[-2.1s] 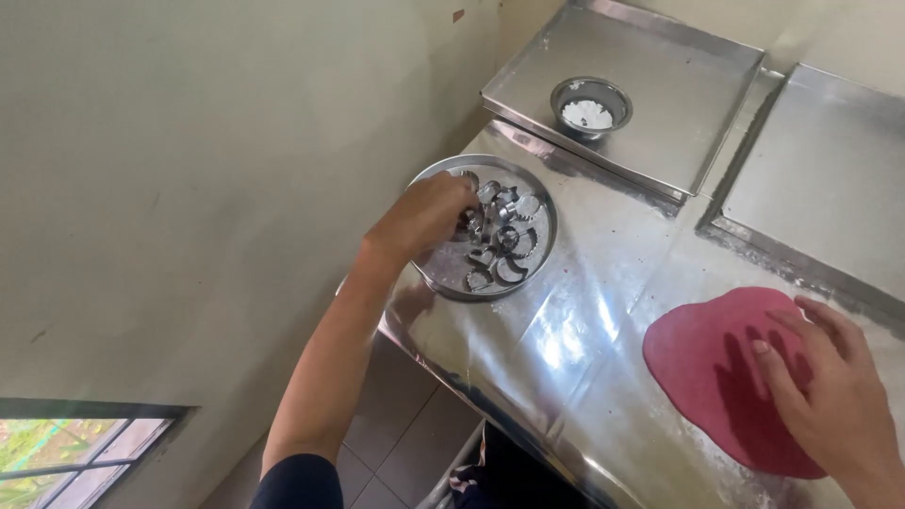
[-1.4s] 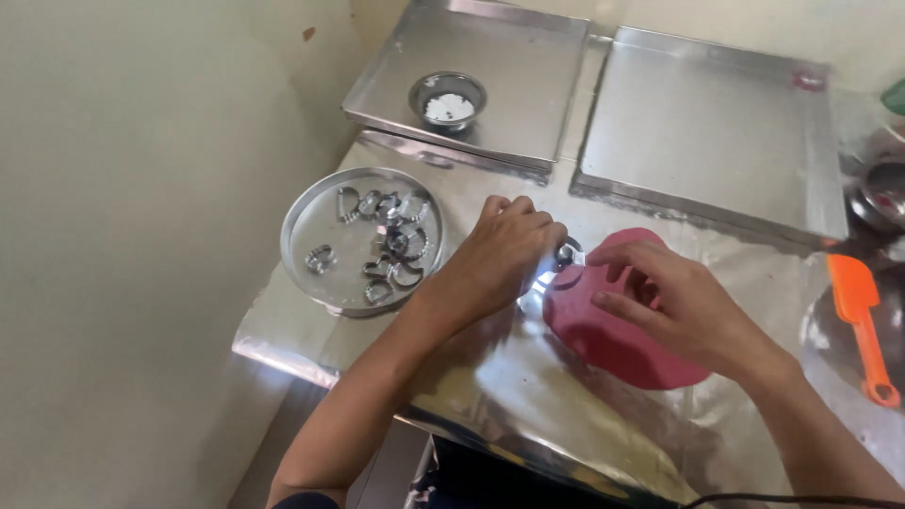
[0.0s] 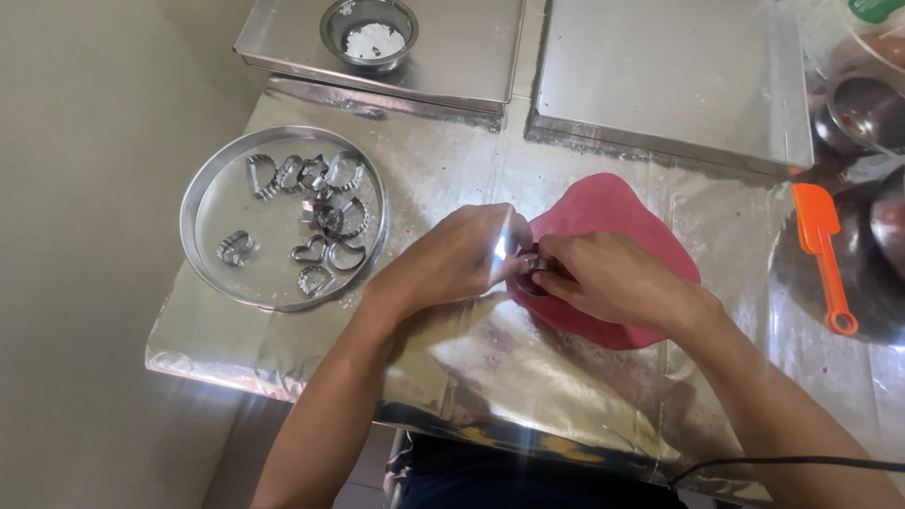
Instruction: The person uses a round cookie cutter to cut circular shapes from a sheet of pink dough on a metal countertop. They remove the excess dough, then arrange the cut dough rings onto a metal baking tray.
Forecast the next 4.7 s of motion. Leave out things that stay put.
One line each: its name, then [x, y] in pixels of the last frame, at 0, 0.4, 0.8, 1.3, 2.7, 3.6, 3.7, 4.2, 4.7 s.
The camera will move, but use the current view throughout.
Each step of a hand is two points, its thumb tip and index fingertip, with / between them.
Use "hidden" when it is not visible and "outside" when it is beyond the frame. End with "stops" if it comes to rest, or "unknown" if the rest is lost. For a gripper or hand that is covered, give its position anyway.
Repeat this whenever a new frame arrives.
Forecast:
round metal cookie cutter with handle: [533, 270] [531, 276] [535, 275] [534, 276] [553, 233] [586, 298] [586, 298] [580, 299] [579, 306]
left hand: [522, 269]/[523, 260] [529, 271]/[529, 270] [533, 273]/[536, 272] [528, 270]/[528, 269] [537, 201]/[546, 192] [565, 261]/[594, 253] [562, 261]/[590, 258] [572, 267]/[587, 270] [571, 301]/[576, 281]
right hand: [546, 286]/[552, 281] [540, 283]/[550, 286] [536, 278]/[539, 279] [538, 276]/[543, 278] [576, 224]/[582, 249] [587, 296]/[600, 311] [589, 294]/[609, 313] [586, 299]/[611, 319] [591, 307]/[608, 322]

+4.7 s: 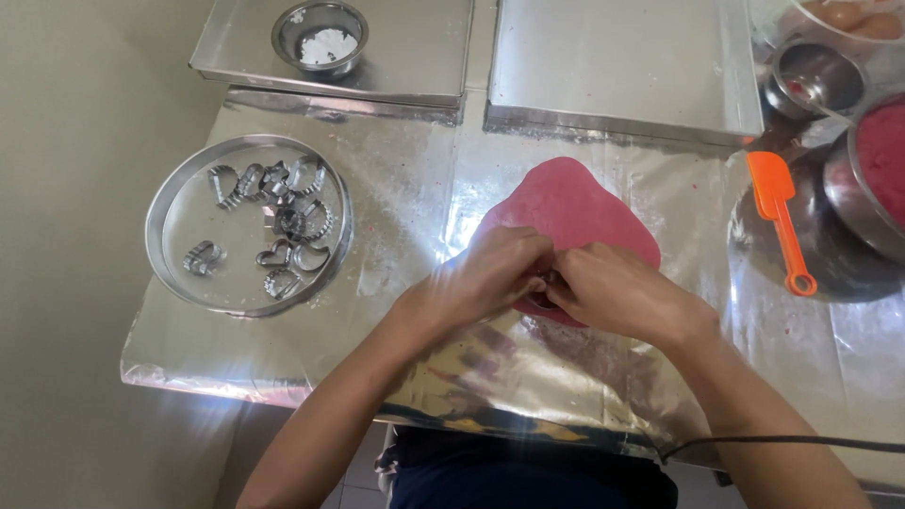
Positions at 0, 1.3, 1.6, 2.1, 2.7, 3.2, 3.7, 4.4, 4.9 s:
round metal cookie cutter with handle: [546, 290] [544, 286] [545, 261] [601, 292] [601, 220] [589, 220] [601, 222] [590, 221] [609, 256]
left hand: [541, 286]/[545, 266] [541, 269]/[538, 256] [536, 262]/[543, 250] [595, 276]/[584, 289] [570, 218]/[584, 207] [571, 221]/[582, 210] [595, 244]/[598, 214] [574, 228]/[583, 211] [500, 189]/[507, 184]
right hand: [553, 289]/[572, 302] [550, 295]/[566, 298] [550, 276]/[575, 283] [612, 283]/[627, 302] [625, 228]/[625, 246] [613, 228]/[614, 244] [616, 227]/[619, 254] [608, 220]/[620, 249] [625, 259]/[643, 278]

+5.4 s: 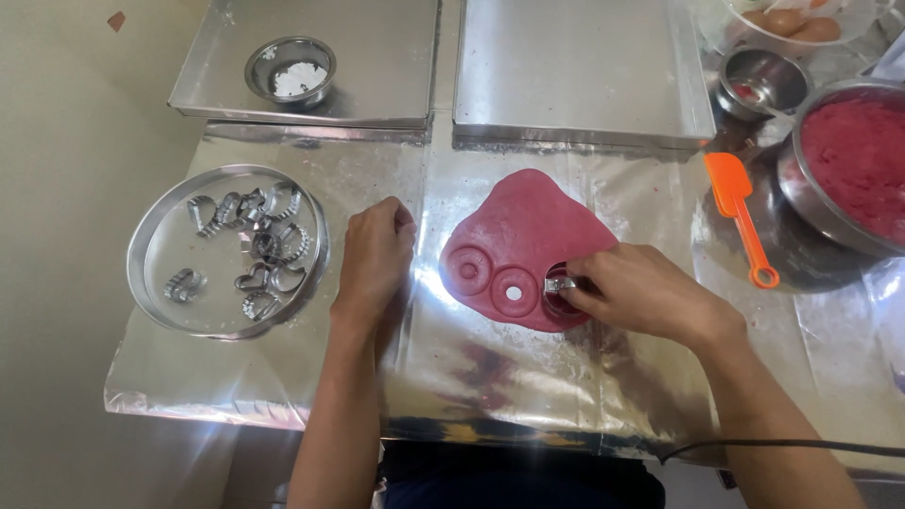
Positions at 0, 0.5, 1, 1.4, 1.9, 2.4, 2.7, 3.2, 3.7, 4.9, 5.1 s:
round metal cookie cutter with handle: [564, 288] [563, 290] [565, 291] [567, 300] [562, 297] [568, 295] [573, 284] [603, 261] [598, 213] [575, 213] [580, 213]
left hand: [409, 230]/[409, 226] [406, 229]/[407, 228] [463, 237]/[466, 229] [552, 301]/[554, 296] [547, 294]/[547, 283] [551, 298]/[554, 289] [546, 268]/[560, 265] [569, 261]/[587, 254] [567, 196]/[583, 199] [558, 221]/[569, 211] [561, 220]/[572, 210]
right hand: [566, 287]/[591, 301] [566, 296]/[583, 308] [571, 299]/[580, 307] [574, 301]/[585, 308] [577, 299]/[589, 308] [564, 301]/[577, 304] [571, 284]/[608, 293] [604, 263]/[624, 278] [612, 219]/[625, 239] [585, 219]/[599, 244] [585, 209]/[594, 235]

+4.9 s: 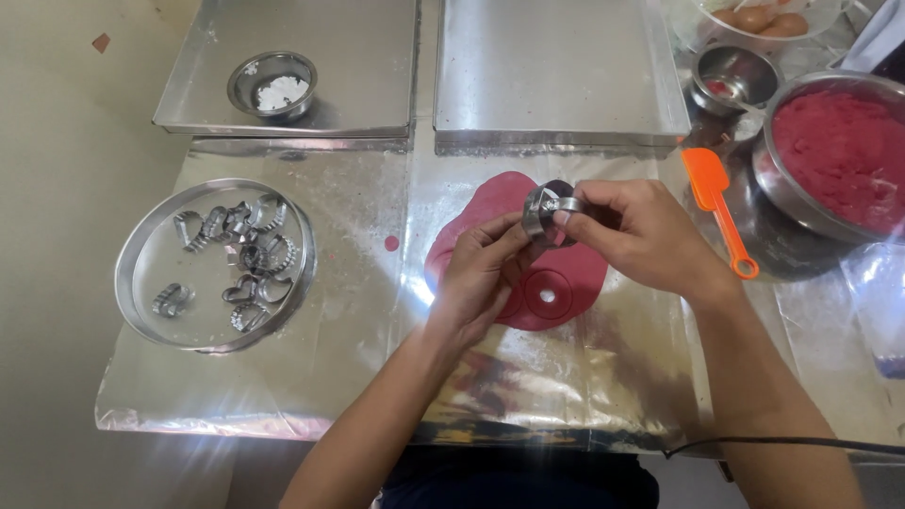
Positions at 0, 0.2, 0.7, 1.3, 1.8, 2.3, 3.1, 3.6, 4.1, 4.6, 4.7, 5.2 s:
round metal cookie cutter with handle: [550, 213] [554, 213] [554, 215] [592, 232] [588, 259] [589, 259] [588, 254] [588, 259] [588, 257] [595, 212] [583, 204] [529, 216]
left hand: [535, 221]/[546, 211] [536, 220]/[547, 211] [512, 226]/[515, 216] [376, 191]/[389, 199] [513, 222]/[512, 218] [572, 249]/[568, 253] [579, 255]/[579, 257] [579, 255]/[577, 258] [572, 248]/[586, 247] [532, 187]/[551, 184] [529, 201]/[555, 199] [503, 208]/[517, 210]
right hand: [559, 219]/[574, 243] [558, 209]/[568, 234] [562, 218]/[582, 243] [597, 235]/[637, 258] [603, 259]/[609, 278] [595, 256]/[620, 273] [597, 260]/[610, 271] [587, 257]/[599, 270] [584, 260]/[604, 272] [605, 211]/[621, 227] [592, 209]/[606, 223] [542, 223]/[558, 235]

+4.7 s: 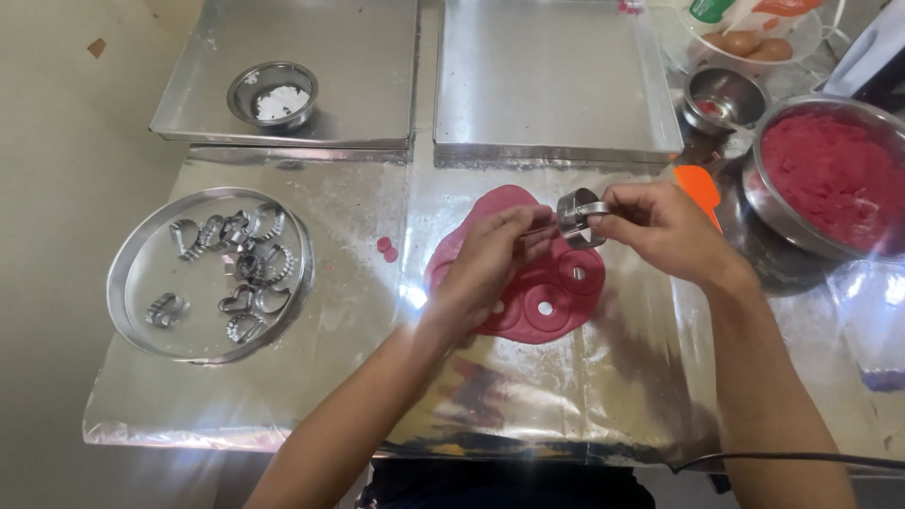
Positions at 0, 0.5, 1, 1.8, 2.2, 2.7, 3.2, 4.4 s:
round metal cookie cutter with handle: [581, 218] [529, 229] [500, 234] [500, 218] [525, 243] [536, 250] [537, 254] [533, 257]
left hand: [529, 214]/[553, 212] [503, 220]/[516, 223] [488, 237]/[497, 241] [476, 236]/[481, 227] [401, 231]/[401, 228] [380, 256]/[384, 248] [475, 241]/[481, 230] [519, 254]/[525, 250]
right hand: [590, 223]/[603, 237] [542, 236]/[558, 249] [511, 232]/[527, 251] [512, 212]/[527, 234] [529, 242]/[554, 261] [534, 249]/[555, 265] [537, 253]/[553, 265] [533, 257]/[545, 260]

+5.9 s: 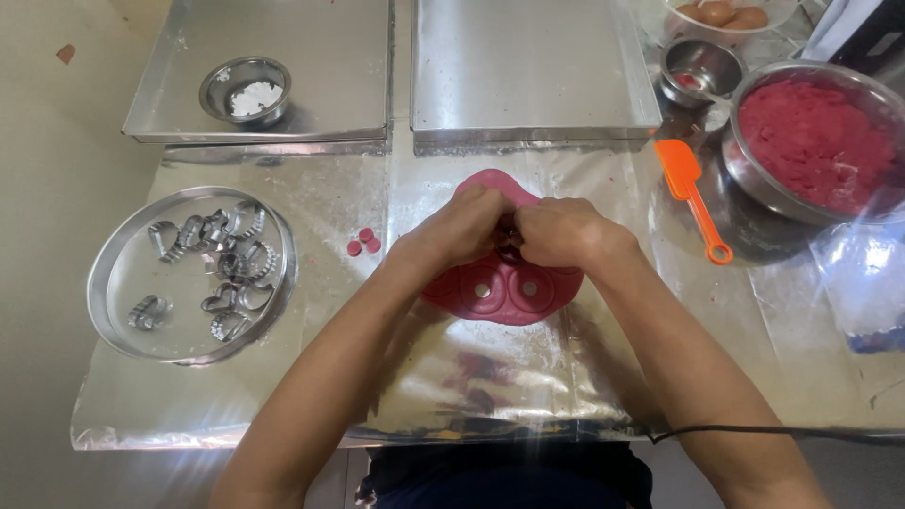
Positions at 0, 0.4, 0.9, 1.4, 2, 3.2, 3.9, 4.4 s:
round metal cookie cutter with handle: [511, 243] [512, 243] [515, 236] [484, 193] [459, 201] [447, 203] [453, 208] [463, 226]
left hand: [503, 245]/[512, 238] [505, 241]/[512, 240] [481, 196]/[484, 208] [455, 191]/[479, 184] [450, 211]/[460, 202] [435, 212]/[451, 203] [448, 222]/[446, 206] [389, 225]/[385, 212]
right hand: [527, 241]/[539, 251] [529, 242]/[535, 251] [512, 233]/[530, 247] [504, 192]/[507, 207] [471, 194]/[481, 214] [456, 205]/[478, 227] [458, 203]/[490, 225] [466, 223]/[493, 231]

